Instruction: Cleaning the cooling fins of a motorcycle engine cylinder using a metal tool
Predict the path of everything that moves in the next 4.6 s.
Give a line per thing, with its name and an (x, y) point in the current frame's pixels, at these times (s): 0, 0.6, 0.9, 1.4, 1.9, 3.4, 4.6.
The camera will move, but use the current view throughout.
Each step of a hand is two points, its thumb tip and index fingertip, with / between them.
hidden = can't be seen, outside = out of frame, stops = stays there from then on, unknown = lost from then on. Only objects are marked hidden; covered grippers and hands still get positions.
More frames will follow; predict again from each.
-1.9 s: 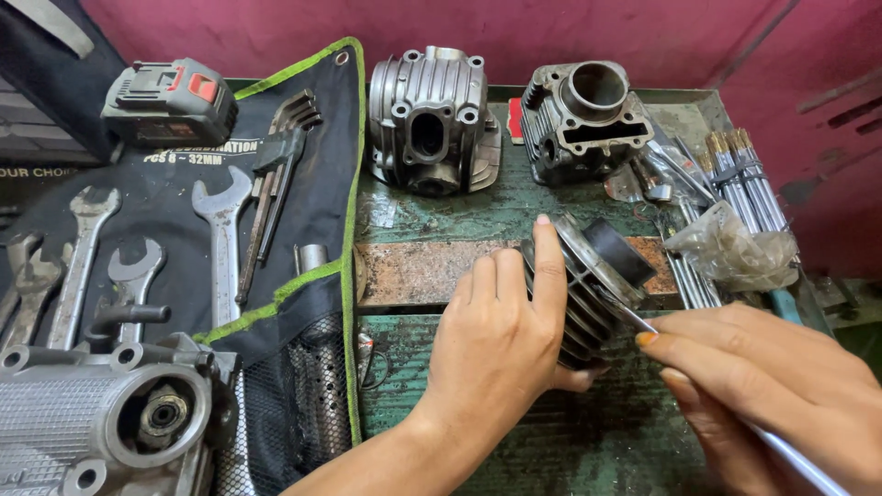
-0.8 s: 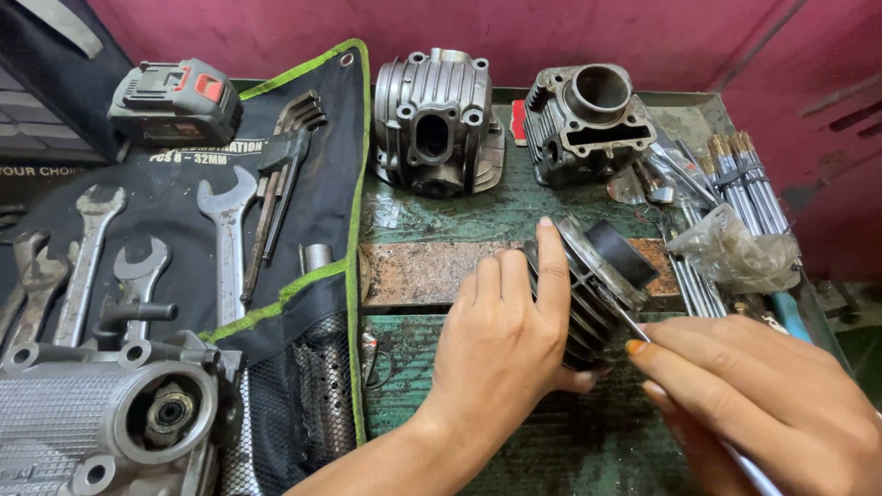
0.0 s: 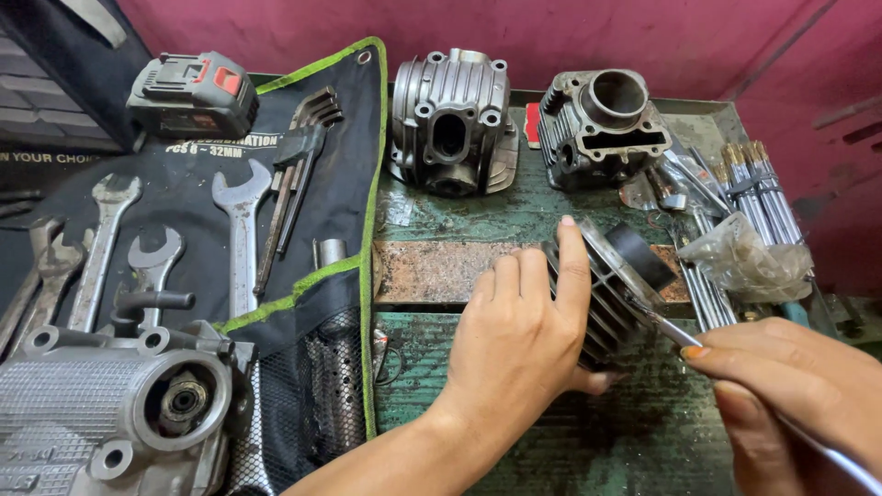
dark finned engine cylinder with black sleeve: (606, 293) (603, 286) (613, 274) (616, 274) (607, 254) (613, 279) (614, 285)
thin brush with silver metal handle: (744, 389) (767, 309) (813, 266) (784, 313) (808, 279) (810, 298) (799, 331)
left hand: (604, 396)/(564, 222) (625, 383)/(565, 213) (633, 365)/(574, 226) (635, 356)/(577, 224) (602, 308)/(554, 179) (568, 332)/(582, 226) (571, 338)/(581, 230)
right hand: (727, 389)/(693, 350) (811, 307)/(750, 300) (856, 278)/(795, 264) (779, 315)/(758, 290) (792, 273)/(776, 251) (810, 290)/(788, 275) (788, 320)/(774, 299)

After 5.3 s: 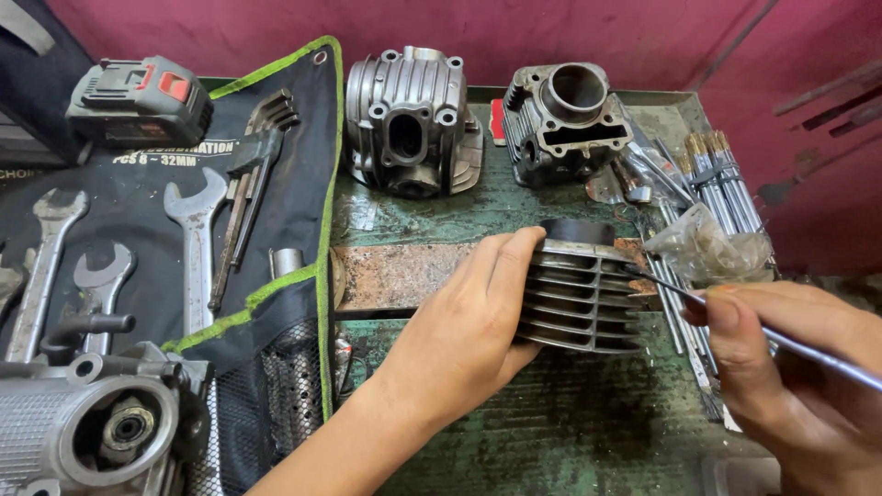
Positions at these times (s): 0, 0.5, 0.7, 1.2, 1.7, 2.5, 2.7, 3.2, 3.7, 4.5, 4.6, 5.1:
thin brush with silver metal handle: (752, 327) (738, 328) (745, 333) (735, 320) (739, 324) (739, 343) (746, 333) (735, 346) (763, 312) (781, 294) (766, 310) (753, 301)
right hand: (715, 304)/(706, 298) (718, 315)/(700, 301) (734, 312)/(699, 315) (714, 296)/(700, 302) (707, 278)/(680, 308) (702, 322)/(673, 319) (706, 314)/(680, 308) (703, 323)/(673, 315) (742, 290)/(719, 283) (763, 269)/(742, 282) (757, 280)/(726, 294) (735, 267)/(733, 289)

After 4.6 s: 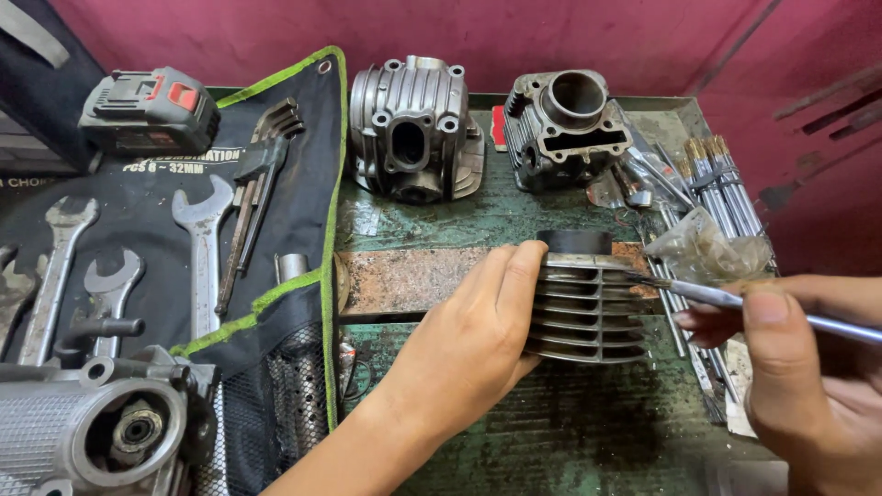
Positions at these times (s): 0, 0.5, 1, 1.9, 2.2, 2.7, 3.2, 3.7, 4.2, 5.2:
thin brush with silver metal handle: (765, 311) (753, 303) (753, 321) (749, 325) (747, 325) (746, 328) (748, 336) (759, 327) (762, 311) (759, 323)
left hand: (533, 350)/(540, 247) (532, 350)/(539, 246) (535, 348)/(538, 243) (529, 350)/(537, 244) (531, 352)/(539, 246) (526, 340)/(539, 246) (523, 335)/(539, 246) (524, 337)/(541, 246) (525, 330)/(541, 247) (522, 326)/(541, 251)
right hand: (755, 282)/(726, 296) (734, 270)/(732, 291) (719, 293)/(706, 295) (717, 297)/(703, 294) (712, 304)/(693, 299) (718, 301)/(695, 300) (709, 308)/(693, 298) (714, 302)/(699, 296) (723, 297)/(708, 295) (725, 297)/(698, 302)

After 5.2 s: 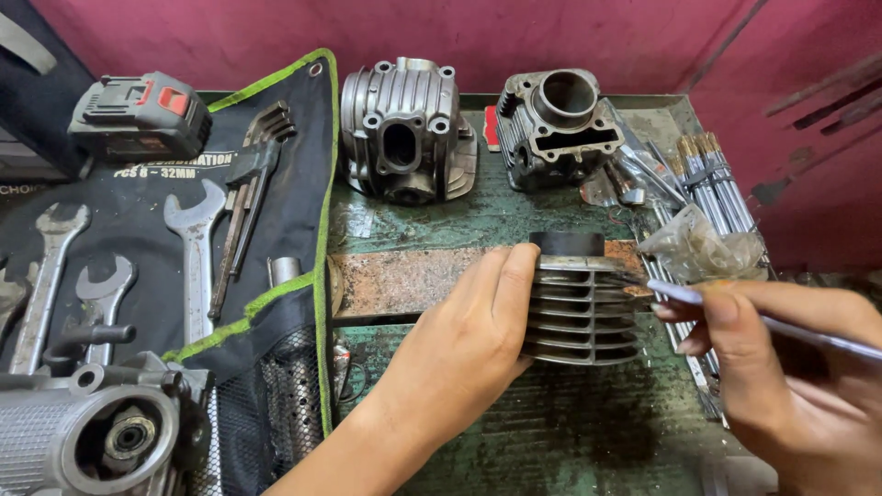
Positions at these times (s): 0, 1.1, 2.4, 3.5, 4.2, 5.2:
thin brush with silver metal handle: (747, 317) (758, 306) (733, 328) (763, 304) (744, 302) (751, 296)
right hand: (713, 292)/(688, 297) (733, 267)/(697, 291) (705, 301)/(693, 308) (720, 267)/(696, 290) (735, 265)/(718, 281) (724, 252)/(707, 280)

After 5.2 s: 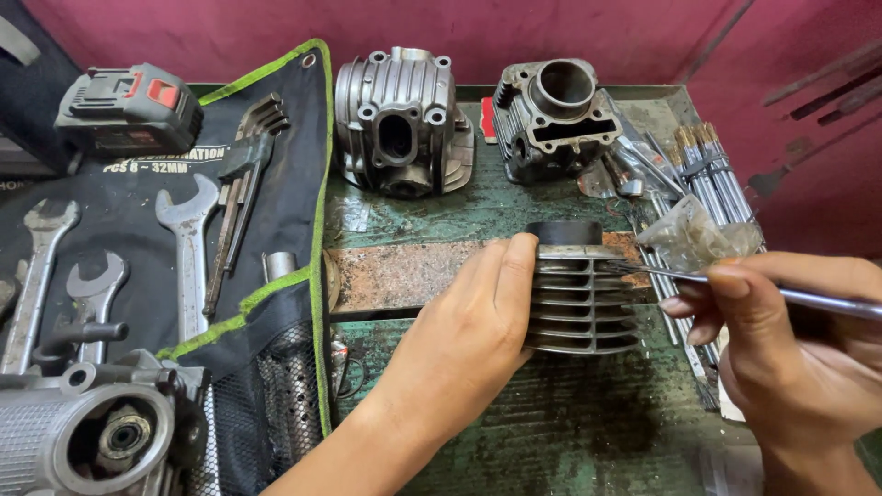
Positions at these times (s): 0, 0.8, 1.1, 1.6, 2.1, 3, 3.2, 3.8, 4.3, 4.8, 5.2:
dark finned engine cylinder with black sleeve: (571, 289) (568, 274) (564, 265) (565, 269) (570, 272) (570, 280) (571, 280) (572, 282) stops
thin brush with silver metal handle: (751, 288) (767, 231) (777, 244) (756, 246) (749, 275) (746, 293) (766, 274) (763, 276) (771, 257) (774, 247) (776, 251)
left hand: (514, 319)/(532, 241) (525, 337)/(524, 224) (535, 324)/(522, 217) (532, 330)/(523, 219) (529, 331)/(528, 221) (519, 338)/(528, 233) (523, 340)/(528, 232) stops
right hand: (724, 243)/(707, 272) (771, 224)/(769, 215) (742, 230)/(741, 226) (716, 232)/(709, 234) (711, 251)/(706, 249) (695, 273)/(703, 266) (709, 251)/(717, 256) (708, 250)/(712, 261) (728, 230)/(728, 251) (738, 221)/(730, 248) (744, 220)/(735, 250)

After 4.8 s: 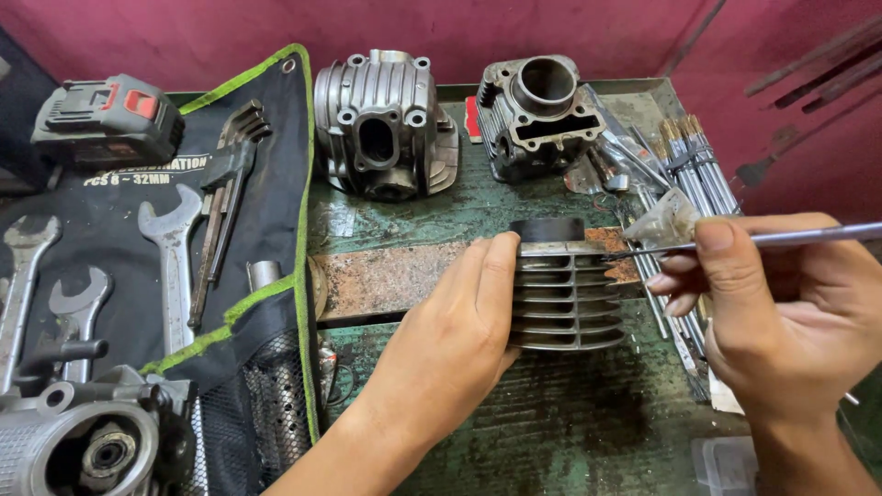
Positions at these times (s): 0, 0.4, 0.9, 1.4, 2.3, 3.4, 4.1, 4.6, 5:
thin brush with silver metal handle: (750, 241) (752, 244) (751, 267) (747, 266) (753, 250) (782, 232) (753, 244) (754, 233) (761, 241)
right hand: (713, 216)/(708, 243) (720, 215)/(713, 245) (755, 248)/(746, 253) (705, 256)/(680, 255) (712, 233)/(691, 239) (736, 213)/(720, 218) (714, 228)/(695, 234) (719, 217)/(701, 228) (720, 215)/(704, 229)

